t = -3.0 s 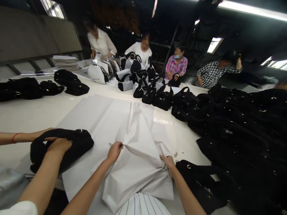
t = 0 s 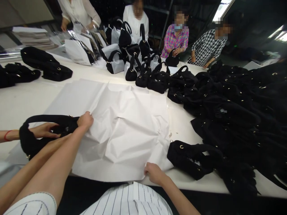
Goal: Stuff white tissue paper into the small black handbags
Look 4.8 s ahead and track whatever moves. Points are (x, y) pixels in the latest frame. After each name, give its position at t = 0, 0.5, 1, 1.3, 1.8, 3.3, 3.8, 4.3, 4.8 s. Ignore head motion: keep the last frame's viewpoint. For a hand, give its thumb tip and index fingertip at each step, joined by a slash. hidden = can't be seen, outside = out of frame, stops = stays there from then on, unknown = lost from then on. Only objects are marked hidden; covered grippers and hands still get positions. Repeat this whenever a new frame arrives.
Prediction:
small black handbag: (192, 159) (192, 159) (192, 159) (192, 159) (192, 159) hidden (191, 159) (188, 156) (163, 151)
white tissue paper sheet: (123, 136) (128, 138) (133, 134) (136, 131) (149, 131) (204, 163) (153, 139) (115, 121) (118, 131)
right hand: (151, 174)/(145, 177) (164, 129)/(170, 128) (148, 122)/(150, 123) (140, 120)/(139, 119) (150, 131)/(149, 128) (210, 144)/(202, 139) (196, 173)/(196, 165) (190, 153)/(198, 151) (163, 151)/(165, 151)

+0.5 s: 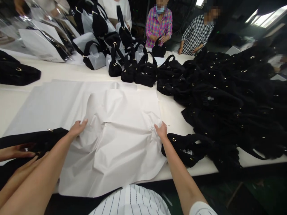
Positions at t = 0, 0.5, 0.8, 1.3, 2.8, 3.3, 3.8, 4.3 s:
small black handbag: (185, 149) (185, 149) (185, 149) (185, 149) hidden (184, 150) (181, 146) (156, 146)
white tissue paper sheet: (119, 140) (124, 135) (125, 132) (137, 132) (195, 161) (140, 143) (92, 128) (96, 141)
left hand: (87, 120)/(80, 123) (113, 116)/(107, 116) (130, 123)/(129, 118) (141, 141)/(131, 124) (189, 213)/(184, 161) unknown
right hand: (155, 124)/(162, 122) (139, 119)/(141, 120) (128, 120)/(127, 118) (138, 132)/(137, 128) (200, 140)/(192, 134) (189, 165)/(188, 157) (182, 145)/(190, 142) (156, 148)/(158, 148)

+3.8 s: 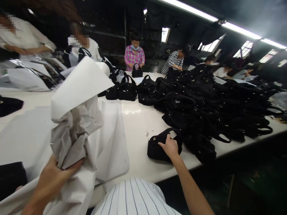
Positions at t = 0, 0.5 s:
small black handbag: (163, 146) (140, 151)
white tissue paper sheet: (74, 134) (77, 142)
left hand: (81, 156)/(67, 152) (84, 155)/(74, 145)
right hand: (159, 142)/(165, 138) (136, 149)/(138, 149)

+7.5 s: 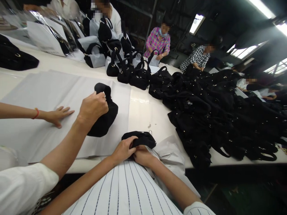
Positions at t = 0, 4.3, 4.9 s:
small black handbag: (138, 142) (139, 146) (145, 151)
white tissue paper sheet: (170, 160) (155, 145) (160, 138)
left hand: (134, 148)/(139, 141) (139, 143)/(138, 142) (137, 141)/(137, 141)
right hand: (135, 155)/(130, 153) (159, 146)/(158, 146) (163, 137)/(160, 133)

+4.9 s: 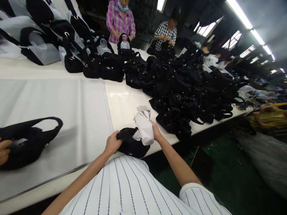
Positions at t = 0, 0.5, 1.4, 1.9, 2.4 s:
white tissue paper sheet: (144, 127) (136, 123) (136, 121) (125, 139) (130, 136)
left hand: (121, 137)/(121, 138) (129, 142)/(127, 135) (122, 142)/(126, 136) unknown
right hand: (146, 125)/(143, 123) (138, 129)/(135, 123) (139, 133)/(137, 120) (132, 149)/(132, 148) (129, 146)/(127, 138)

